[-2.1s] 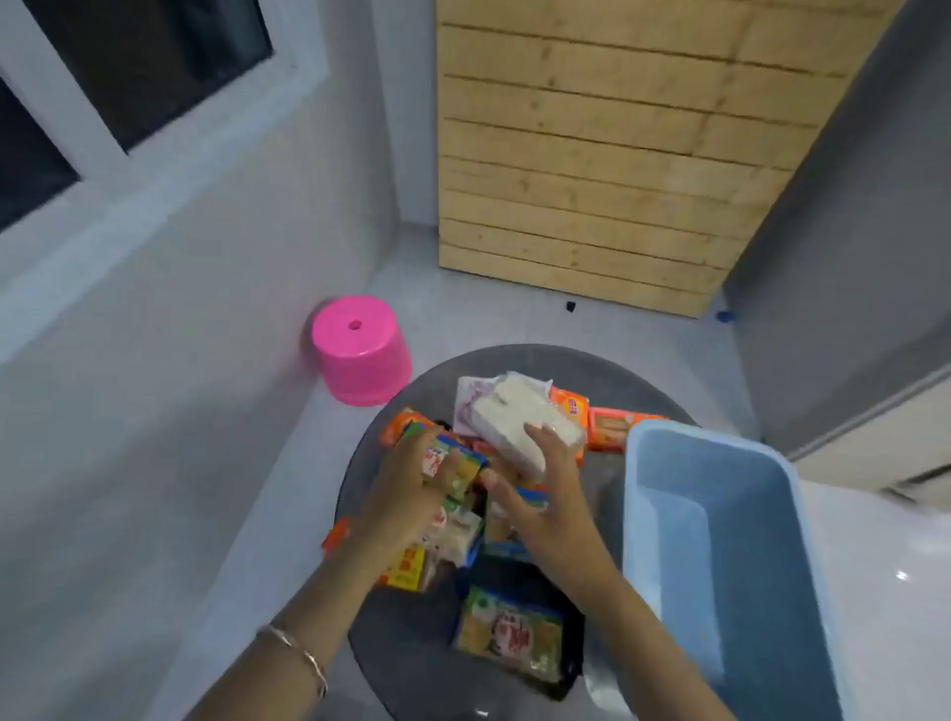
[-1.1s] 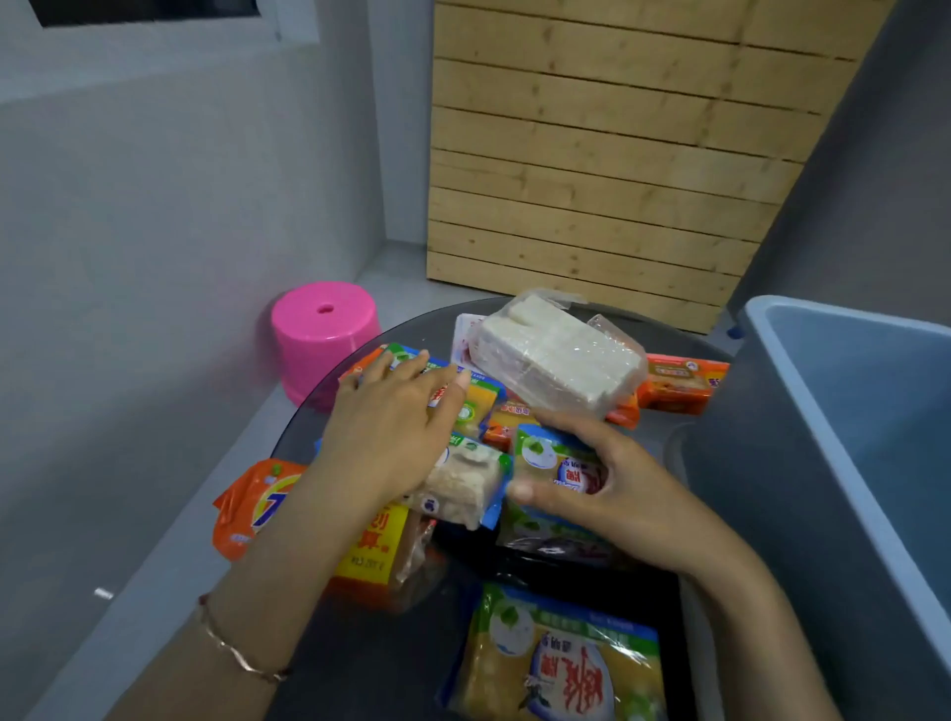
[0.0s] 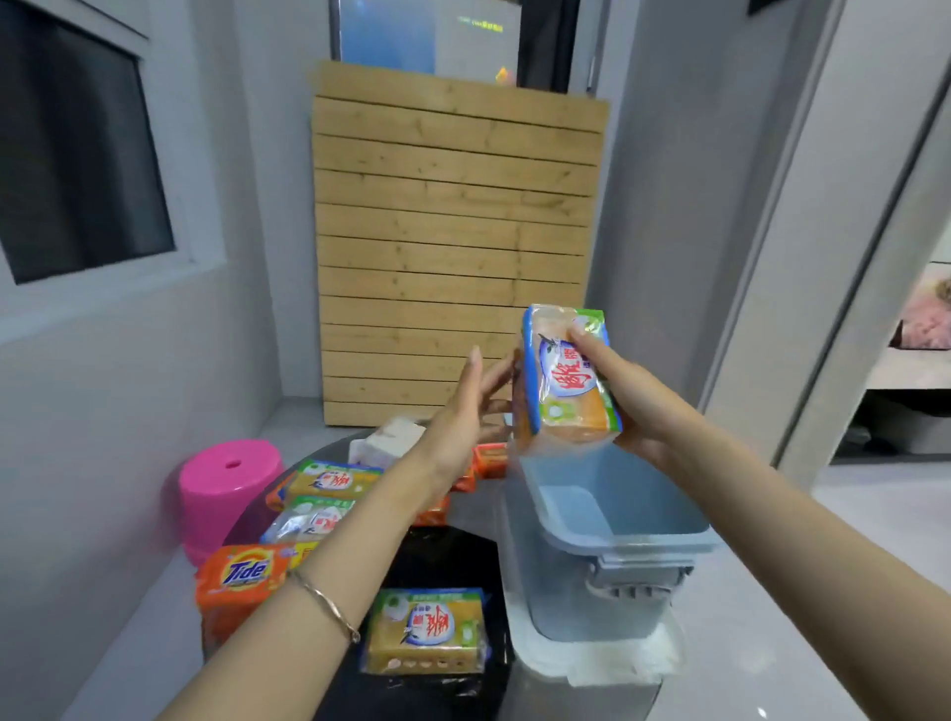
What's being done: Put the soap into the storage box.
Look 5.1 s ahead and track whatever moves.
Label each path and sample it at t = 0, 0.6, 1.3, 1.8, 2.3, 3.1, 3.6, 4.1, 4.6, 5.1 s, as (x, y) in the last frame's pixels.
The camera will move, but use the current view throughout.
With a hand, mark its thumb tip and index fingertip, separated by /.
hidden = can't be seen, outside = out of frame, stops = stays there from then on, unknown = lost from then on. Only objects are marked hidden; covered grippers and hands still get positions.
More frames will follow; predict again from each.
yellow soap in green-blue wrapper: (566, 378) (538, 485) (531, 482) stops
orange Tide soap pack: (253, 583) (253, 583) (253, 583) (276, 587) (272, 594) (563, 418) (579, 490) (575, 499) (570, 484) (570, 484)
left hand: (479, 350)/(523, 350) (531, 449)/(539, 443) (480, 435)/(481, 430) (284, 568)/(283, 531) (263, 631)/(266, 560) (523, 393)/(492, 363) (527, 461)/(534, 453) (527, 458)/(527, 446) (464, 440)/(467, 438) (338, 435)/(341, 437)
right hand: (565, 334)/(539, 367) (535, 452)/(522, 478) (534, 405)/(518, 427) (339, 504)/(325, 529) (310, 534)/(312, 536) (562, 431)/(580, 423) (552, 483)/(593, 479) (564, 465)/(564, 492) (533, 426)/(527, 441) (395, 456)/(426, 403)

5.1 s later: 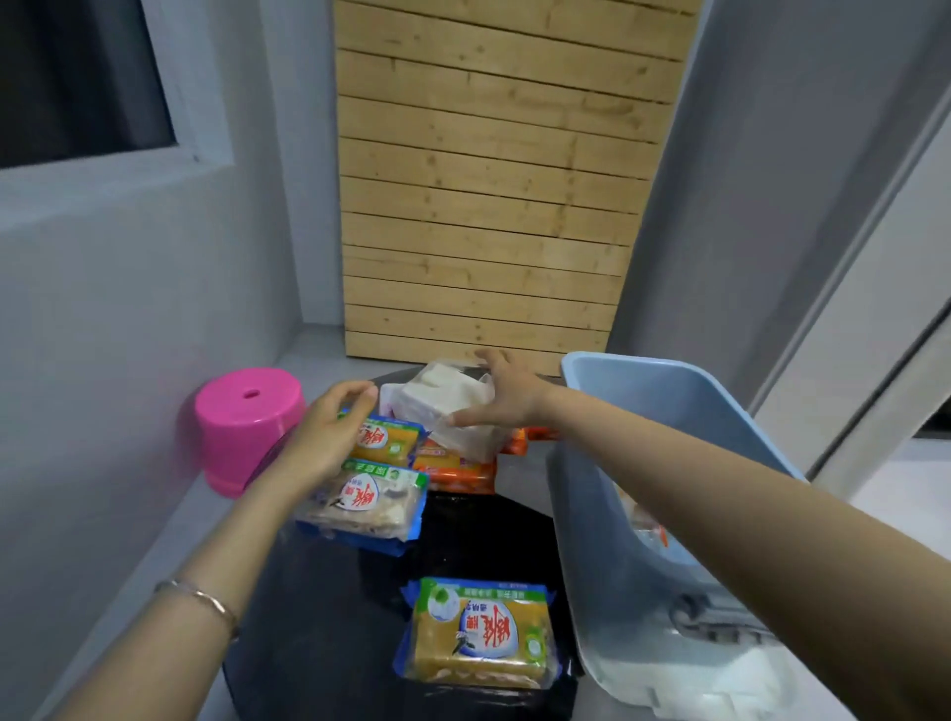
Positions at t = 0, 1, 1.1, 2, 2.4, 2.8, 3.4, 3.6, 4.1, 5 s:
white soap in clear wrapper: (450, 406) (529, 311) (600, 346) (634, 538) (685, 542) stops
pale soap in green-blue wrapper: (367, 500) (367, 500) (367, 500) (367, 500) (367, 500) (367, 500) (363, 500) (360, 502) (354, 418) (551, 358)
yellow soap in green-blue wrapper: (379, 440) (379, 440) (379, 440) (379, 440) (379, 440) (379, 440) (379, 440) (379, 440) (354, 458) (523, 404)
left hand: (374, 386)/(377, 387) (443, 353)/(446, 331) (489, 361)/(488, 341) (612, 467)/(601, 391) (620, 463)/(601, 389) (494, 412)/(495, 374) (340, 451)/(354, 466) (343, 474)/(357, 481) (334, 390)/(341, 397) (528, 314)/(522, 339)
right hand: (444, 417)/(478, 351) (538, 348)/(536, 312) (609, 385)/(593, 339) (670, 575)/(615, 488) (668, 541)/(633, 496) (607, 408)/(589, 390) (374, 466)/(406, 475) (366, 494)/(377, 497) (363, 410)/(385, 428) (559, 346)/(564, 347)

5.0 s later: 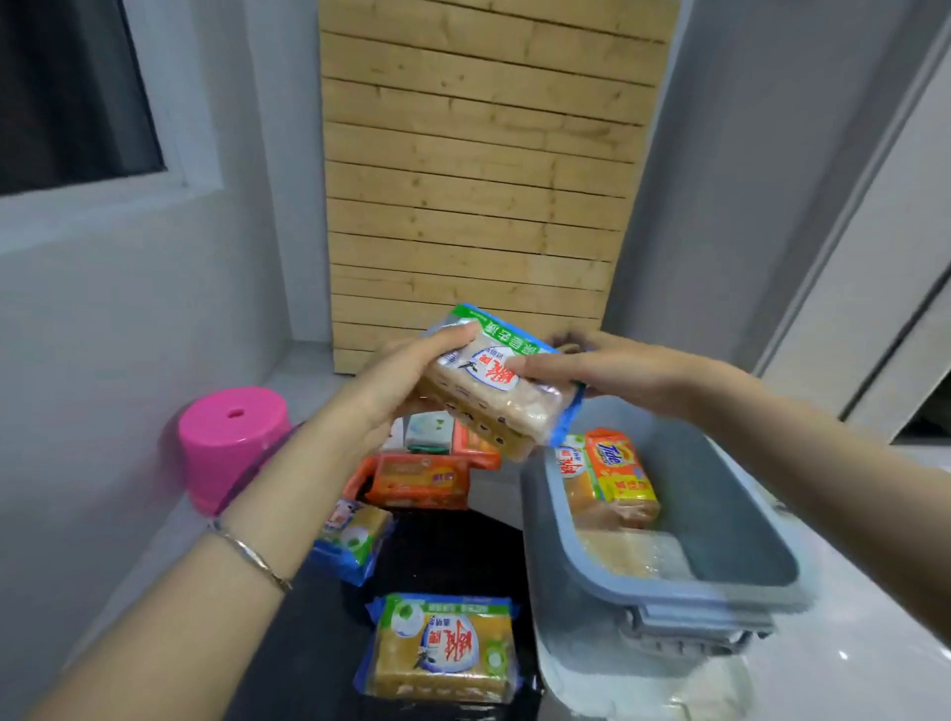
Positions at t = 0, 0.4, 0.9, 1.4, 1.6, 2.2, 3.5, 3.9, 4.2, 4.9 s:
pale soap in green-blue wrapper: (498, 375) (635, 460) (618, 528) (659, 469) (658, 529) (661, 538) stops
yellow soap in green-blue wrapper: (478, 419) (592, 485) (569, 531) (594, 534) stops
yellow soap in green-blue wrapper: (349, 535) (349, 535) (349, 535) (349, 535) (349, 535) (349, 535) (413, 414) (501, 400) (604, 395) (624, 452)
yellow soap in green-blue wrapper: (443, 647) (443, 647) (443, 647) (443, 647) (443, 647) (443, 647) (585, 396) (570, 445) stops
left hand: (480, 333)/(479, 357) (574, 355)/(578, 365) (568, 408)/(556, 394) (573, 430)/(555, 396) (570, 430)/(555, 397) (438, 439)/(438, 423) (430, 377)/(445, 403) (528, 382)/(516, 400) (597, 380)/(596, 392) (602, 447)/(603, 430)
right hand: (507, 363)/(520, 363) (612, 440)/(603, 464) (585, 486)/(587, 509) (642, 425)/(644, 426) (640, 492)/(641, 487) (536, 409)/(516, 429) (556, 355)/(571, 389) (556, 407)/(581, 437) (668, 335)/(643, 362) (676, 369)/(644, 393)

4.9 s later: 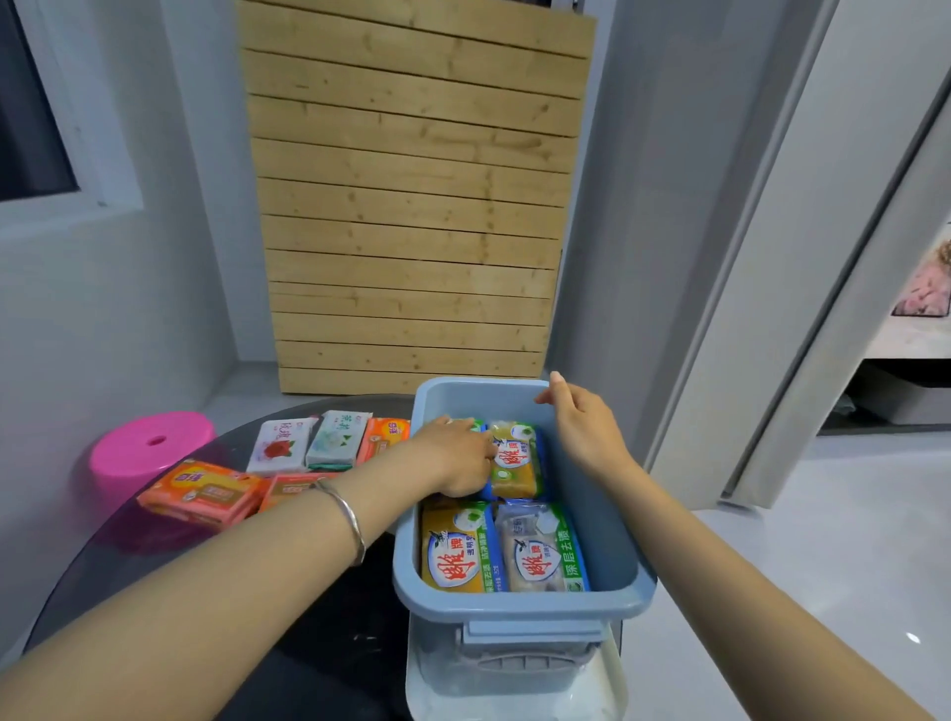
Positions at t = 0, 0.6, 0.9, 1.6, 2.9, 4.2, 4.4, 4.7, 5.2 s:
orange wrapped soap bar: (204, 492) (204, 492) (242, 497) (198, 528) (465, 526) (467, 534) stops
orange wrapped soap bar: (293, 489) (293, 489) (293, 489) (287, 533) (559, 476) (543, 534) stops
orange wrapped soap bar: (385, 439) (385, 439) (385, 439) (385, 439) (385, 439) (385, 439) (385, 439) (382, 446) (307, 514)
orange wrapped soap bar: (413, 444) (413, 444) (413, 444) (413, 444) (413, 444) (413, 444) (413, 444) (413, 444) (370, 472)
pink rose soap bar: (281, 444) (281, 444) (281, 444) (281, 444) (281, 444) (281, 444) (281, 444) (297, 449) (224, 506)
green jasmine soap bar: (337, 440) (337, 440) (337, 440) (337, 440) (337, 440) (337, 440) (337, 440) (337, 440) (265, 486)
left hand: (492, 455)/(501, 438) (343, 432)/(354, 410) (243, 497)/(237, 462) (217, 547)/(190, 515) (487, 459)/(447, 465) (286, 422)/(286, 412) (301, 417)/(296, 399) (317, 431)/(311, 410) (258, 484)/(248, 451)
right hand: (556, 372)/(533, 398) (421, 400)/(426, 400) (287, 487)/(310, 441) (292, 563)/(323, 498) (530, 445)/(545, 377) (316, 388)/(337, 399) (369, 388)/(400, 397) (369, 414)/(409, 409) (287, 475)/(338, 468)

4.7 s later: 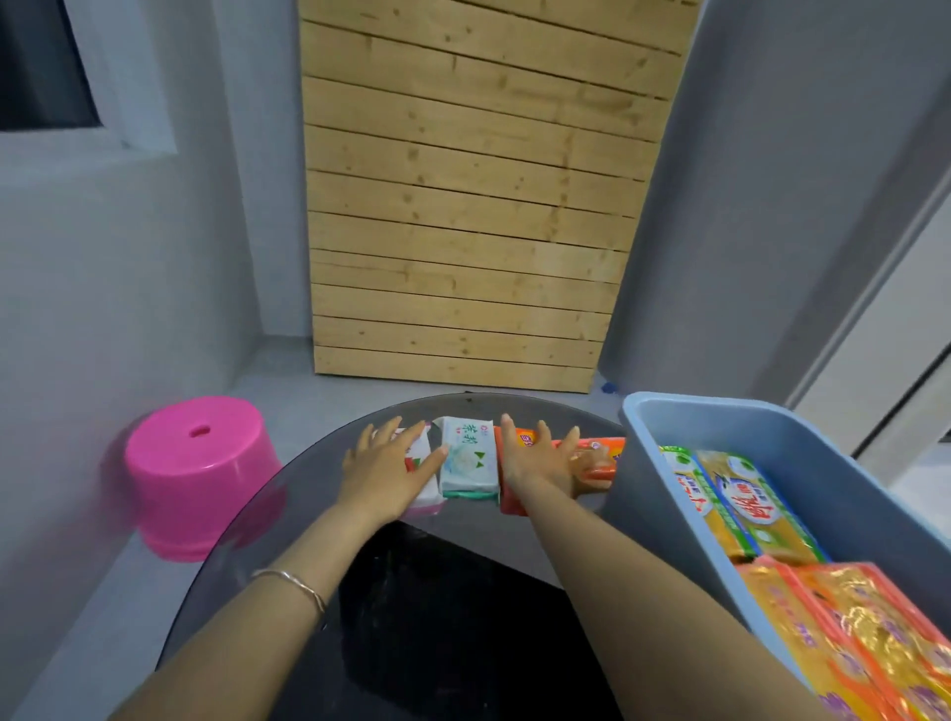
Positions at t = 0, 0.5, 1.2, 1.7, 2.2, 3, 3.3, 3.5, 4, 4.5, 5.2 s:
orange wrapped soap bar: (523, 468) (471, 574) outside outside outside (770, 469) (775, 460) (737, 474) (736, 493) (728, 484) (728, 484)
orange wrapped soap bar: (597, 461) (563, 521) (571, 683) outside outside (914, 499) (828, 466) (782, 478) (803, 494) (824, 502) (824, 502)
pink rose soap bar: (419, 468) (353, 552) (272, 644) (272, 644) (272, 644) (272, 644) (272, 644) (272, 644) (272, 644) (272, 644) (294, 626)
green jasmine soap bar: (468, 456) (402, 525) (381, 608) stops
left hand: (444, 447)/(423, 416) (396, 524)/(366, 473) outside/(435, 586) outside/(392, 630) outside (755, 421)/(679, 418) (763, 431)/(695, 394) (736, 453)/(676, 400) (777, 525)/(714, 451) (732, 488)/(686, 428) (294, 613)/(262, 610)
right hand: (501, 426)/(536, 418) (438, 515)/(477, 497) (554, 617)/(589, 580) (548, 675)/(531, 661) outside/(576, 713) (897, 482)/(884, 463) (848, 472)/(802, 430) (808, 461)/(754, 441) (792, 522)/(754, 461) (807, 502)/(766, 438) (384, 626)/(418, 586)

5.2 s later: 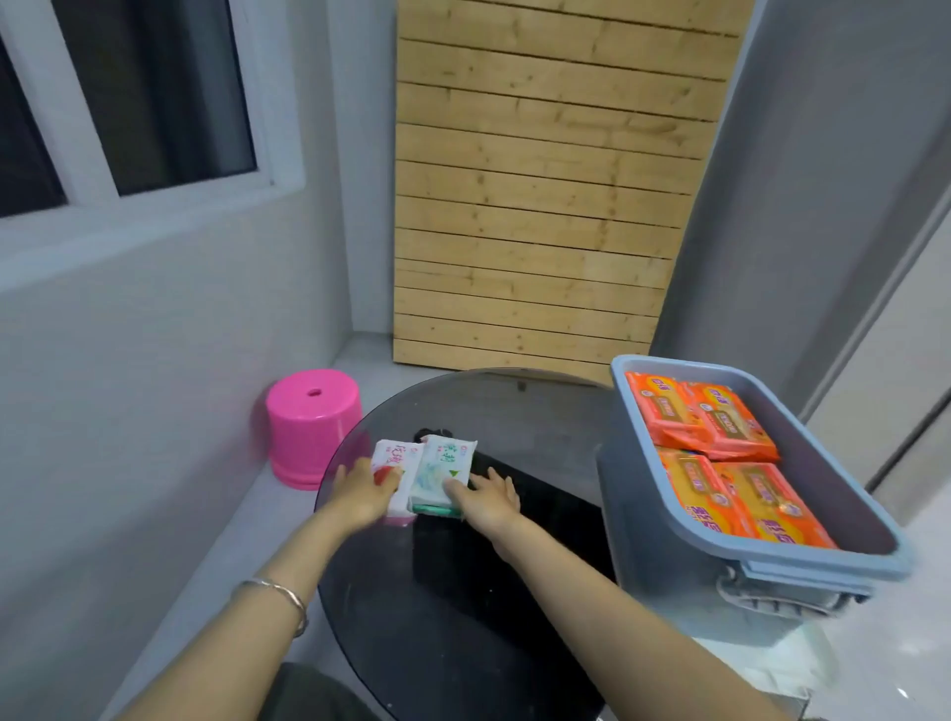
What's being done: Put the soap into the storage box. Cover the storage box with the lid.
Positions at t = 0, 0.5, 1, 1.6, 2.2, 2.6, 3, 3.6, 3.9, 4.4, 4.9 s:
pink rose soap bar: (394, 477) (433, 469) (608, 387) (732, 449) (717, 483) (727, 486) (488, 438) stops
green jasmine soap bar: (441, 474) (487, 457) (701, 372) (789, 487) (803, 501) (806, 500) (554, 443) stops
blue plastic storage box: (743, 491) (743, 491) (743, 491) (743, 491) (743, 491) (743, 491) (736, 488) (600, 437) (505, 444) (520, 448) (520, 448)
left hand: (394, 470)/(373, 474) (435, 443)/(413, 434) (613, 349)/(577, 337) (720, 397)/(699, 395) (714, 463)/(683, 437) (724, 467)/(699, 413) (692, 415)/(675, 416) (560, 375)/(563, 383) (477, 397)/(473, 388) (482, 379)/(416, 351) (528, 455)/(497, 402)
right hand: (446, 479)/(468, 473) (489, 458)/(503, 442) (694, 356)/(681, 340) (740, 438)/(750, 434) (755, 461)/(721, 437) (757, 474)/(739, 435) (802, 449)/(754, 450) (656, 383)/(637, 369) (554, 398)/(541, 387) (620, 410)/(575, 425) (613, 680)/(598, 617)

